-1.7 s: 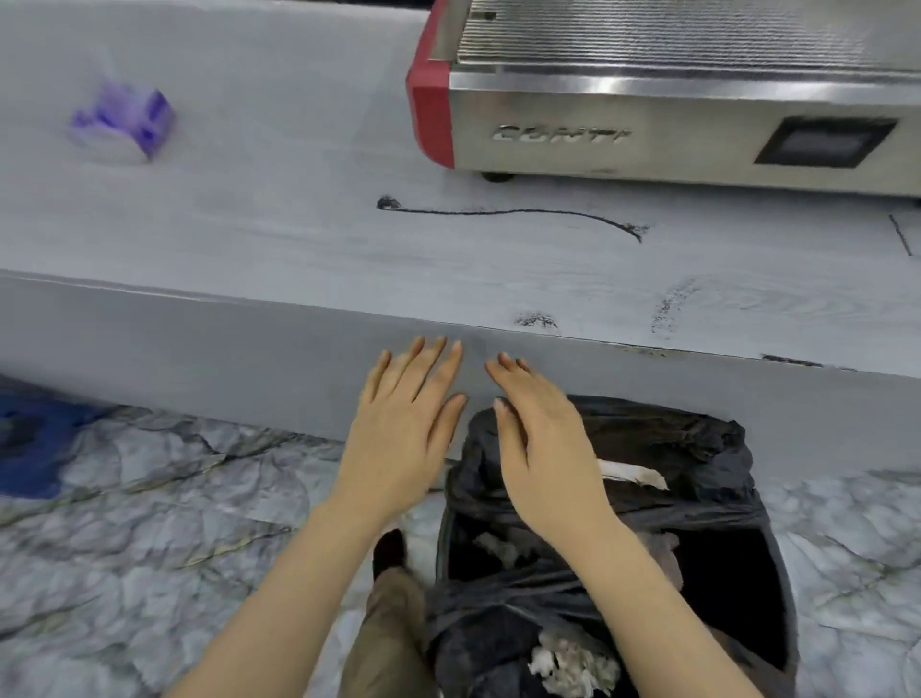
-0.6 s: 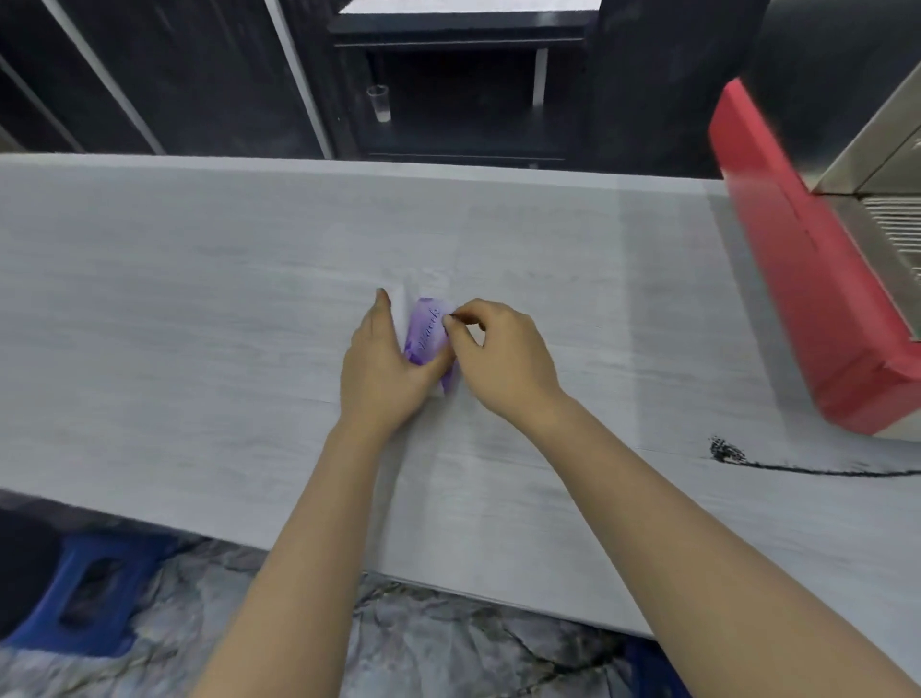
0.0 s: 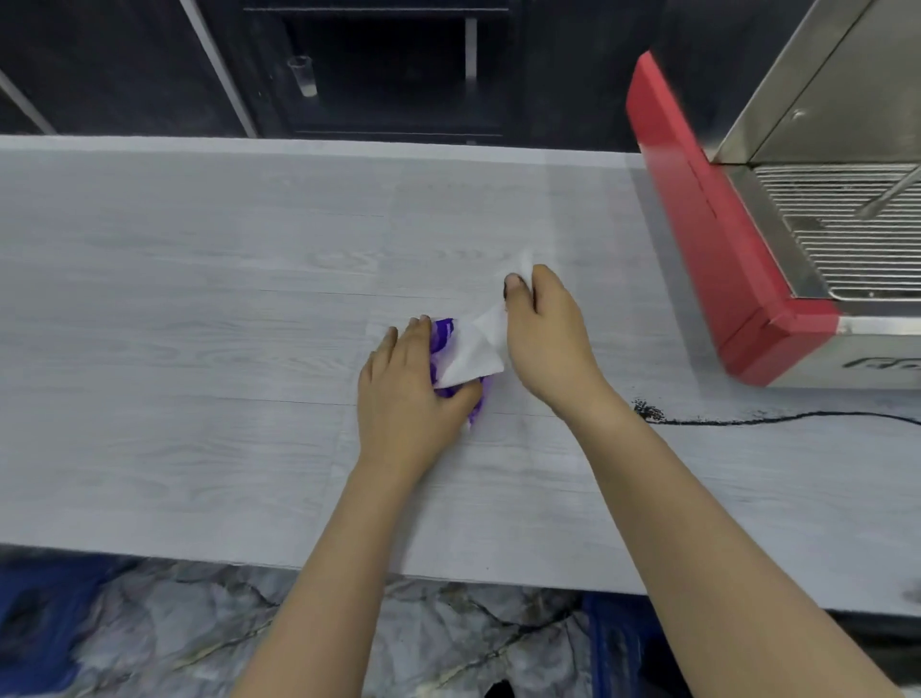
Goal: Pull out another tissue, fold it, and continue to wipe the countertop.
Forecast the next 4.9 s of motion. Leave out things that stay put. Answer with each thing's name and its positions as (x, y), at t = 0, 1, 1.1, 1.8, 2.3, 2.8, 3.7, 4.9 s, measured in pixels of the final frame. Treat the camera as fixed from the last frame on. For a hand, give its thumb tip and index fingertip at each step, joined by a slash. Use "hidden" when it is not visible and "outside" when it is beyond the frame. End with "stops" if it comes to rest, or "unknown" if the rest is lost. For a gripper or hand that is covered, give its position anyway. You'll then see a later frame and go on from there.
purple tissue pack: (446, 360) (387, 340) stops
white tissue: (476, 347) (581, 419) (566, 413) (544, 350) (556, 447) (482, 371) (716, 388) (735, 410)
left hand: (476, 379)/(425, 319) (554, 404)/(567, 325) (539, 392)/(552, 349) (523, 359)/(521, 345) (519, 452)/(541, 443) (447, 395)/(459, 374) (665, 367)/(692, 365) (685, 395)/(710, 393)
right hand: (518, 276)/(523, 308) (630, 362)/(625, 341) (633, 372)/(630, 351) (568, 365)/(564, 350) (610, 451)/(574, 447) (526, 352)/(499, 360) (773, 428)/(746, 407) (799, 436)/(763, 419)

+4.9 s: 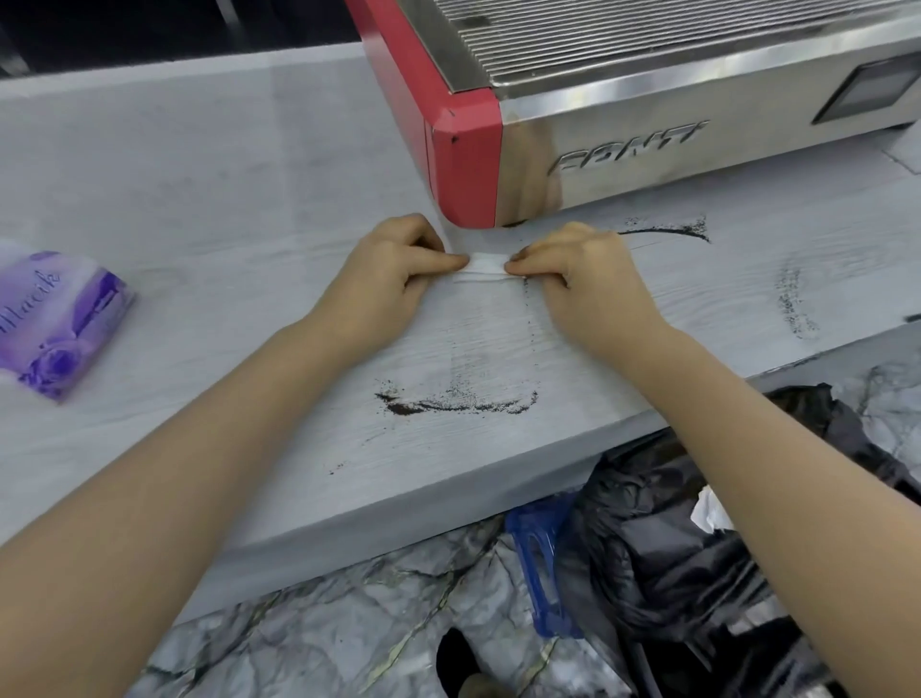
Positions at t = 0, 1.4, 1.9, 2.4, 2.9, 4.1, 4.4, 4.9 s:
white tissue: (486, 266) (614, 298) (667, 221) (646, 216) (738, 320) (664, 227) (665, 230) (758, 332)
left hand: (433, 267)/(460, 257) (551, 335)/(587, 297) (617, 244)/(635, 222) (565, 230)/(621, 199) (667, 349)/(694, 325) (657, 229)/(642, 223) (652, 226)/(645, 218) (766, 328)/(750, 313)
right hand: (551, 273)/(514, 267) (680, 280)/(633, 291) (727, 217)/(691, 213) (715, 217)/(669, 214) (803, 318)/(769, 323) (692, 220)/(676, 221) (692, 225)/(683, 221) (780, 323)/(767, 329)

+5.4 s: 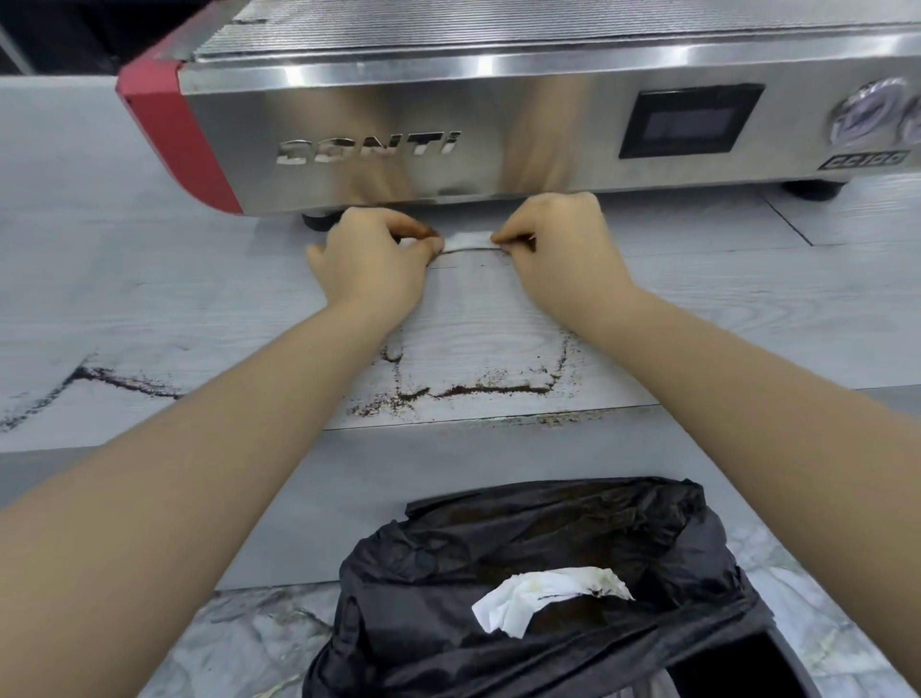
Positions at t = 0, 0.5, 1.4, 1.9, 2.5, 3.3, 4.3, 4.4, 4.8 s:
white tissue: (468, 240) (551, 277) (560, 332) (493, 365) (363, 256) (491, 436) outside (42, 347) (241, 347)
left hand: (437, 223)/(436, 237) (529, 259)/(522, 265) (551, 320)/(545, 310) (463, 371)/(466, 365) (337, 240)/(334, 242) (450, 443)/(460, 440) outside outside/(16, 366) (219, 376)/(231, 366)
right hand: (516, 236)/(494, 236) (620, 282)/(584, 281) (637, 336)/(588, 332) (592, 361)/(533, 354) (438, 256)/(401, 262) (582, 427)/(530, 431) (64, 297)/(24, 318) (101, 297)/(60, 318) (281, 296)/(251, 317)

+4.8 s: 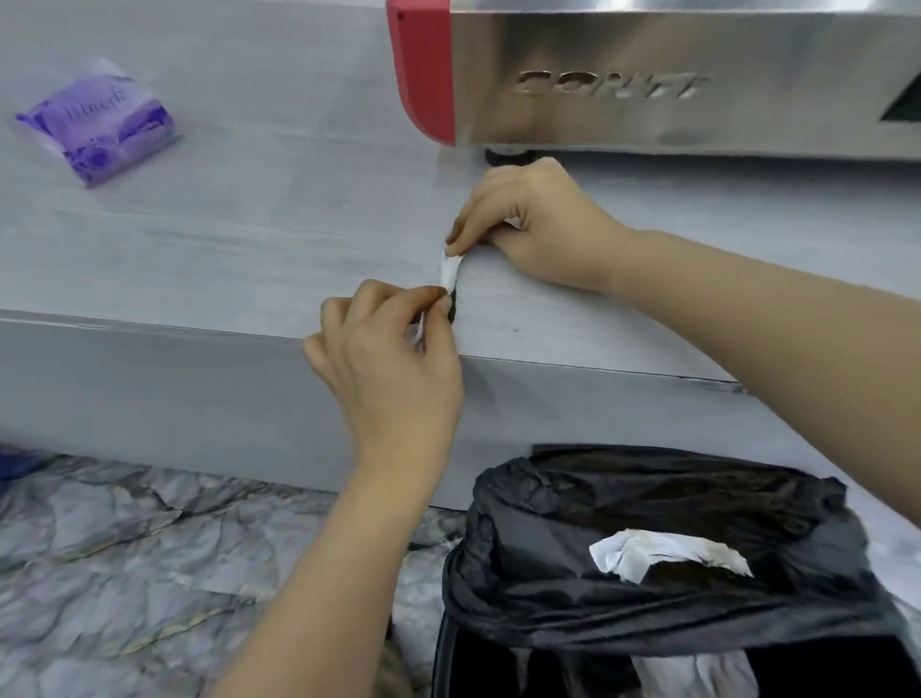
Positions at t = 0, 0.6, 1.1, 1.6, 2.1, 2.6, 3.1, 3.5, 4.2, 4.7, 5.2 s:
white tissue: (449, 273) (769, 376) (734, 245) (725, 346) (746, 237) (741, 387) (439, 184) (390, 179) (457, 175) (450, 300) (457, 262)
left hand: (438, 297)/(445, 290) (739, 386)/(753, 387) (709, 237)/(713, 241) (700, 326)/(704, 325) (722, 217)/(716, 219) (710, 384)/(714, 388) (407, 173)/(408, 163) (363, 161)/(369, 153) (435, 153)/(438, 148) (417, 283)/(419, 284) (423, 251)/(427, 251)
right hand: (484, 230)/(455, 246) (863, 364)/(808, 365) (805, 236)/(765, 230) (828, 383)/(764, 361) (832, 232)/(785, 233) (837, 393)/(785, 387) (504, 205)/(463, 193) (449, 212)/(413, 199) (521, 201)/(488, 191) (543, 329)/(493, 318) (547, 285)/(499, 271)

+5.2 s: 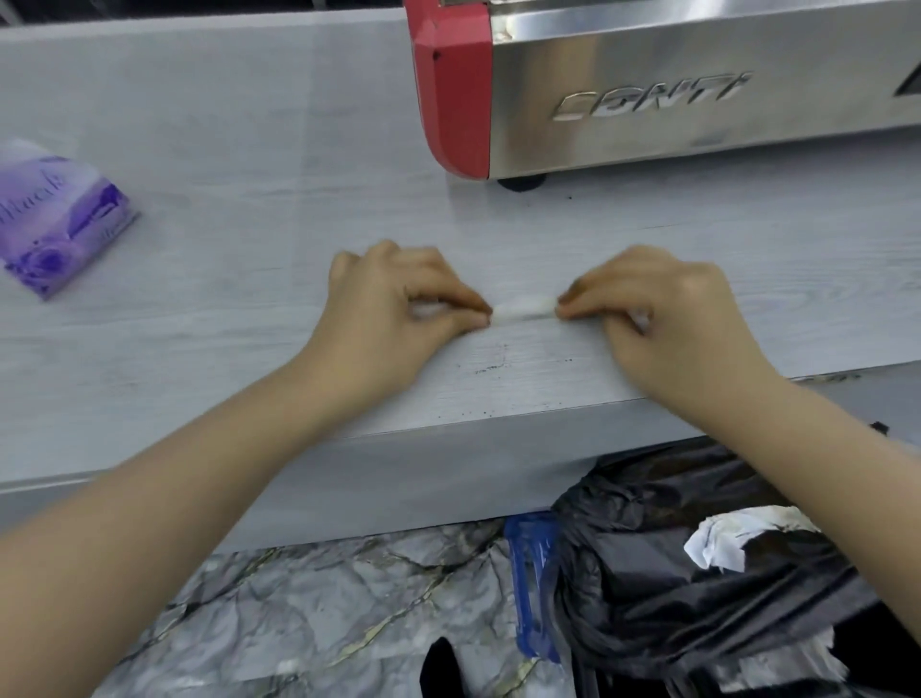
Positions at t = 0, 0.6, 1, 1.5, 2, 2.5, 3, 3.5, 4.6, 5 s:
white tissue: (524, 308) (286, 307) (288, 326) (404, 337) (581, 339) (813, 341) outside outside outside outside
left hand: (491, 305)/(493, 304) (262, 313)/(259, 309) (269, 335)/(274, 336) (403, 356)/(408, 349) (587, 359)/(590, 350) (801, 349)/(808, 352) outside outside/(912, 221) outside outside
right hand: (618, 311)/(568, 308) (318, 293)/(309, 284) (314, 304)/(297, 301) (418, 307)/(405, 312) (585, 311)/(577, 316) (834, 319)/(824, 328) outside outside outside outside

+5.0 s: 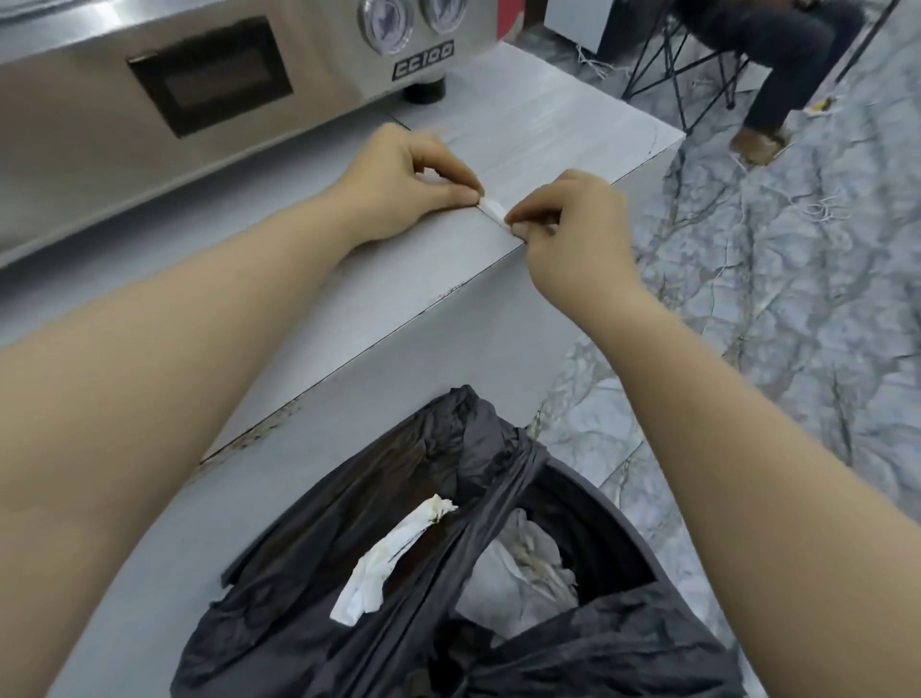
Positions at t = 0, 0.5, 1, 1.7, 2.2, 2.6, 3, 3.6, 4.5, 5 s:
white tissue: (495, 212) (392, 285) (263, 450) (151, 256) (181, 258) (274, 364) (236, 263) (373, 320) (478, 147) (536, 98)
left hand: (480, 194)/(482, 184) (375, 265)/(380, 250) (220, 447)/(238, 435) (97, 255)/(102, 255) (142, 248)/(132, 258) (246, 367)/(246, 364) (199, 253)/(198, 256) (355, 322)/(352, 327) (459, 134)/(457, 141) (521, 88)/(523, 94)
right hand: (533, 227)/(508, 223) (434, 307)/(403, 300) (323, 455)/(296, 461) (206, 234)/(202, 243) (226, 233)/(208, 249) (331, 325)/(308, 341) (280, 229)/(261, 242) (422, 287)/(401, 301) (512, 132)/(495, 137) (563, 78)/(549, 87)

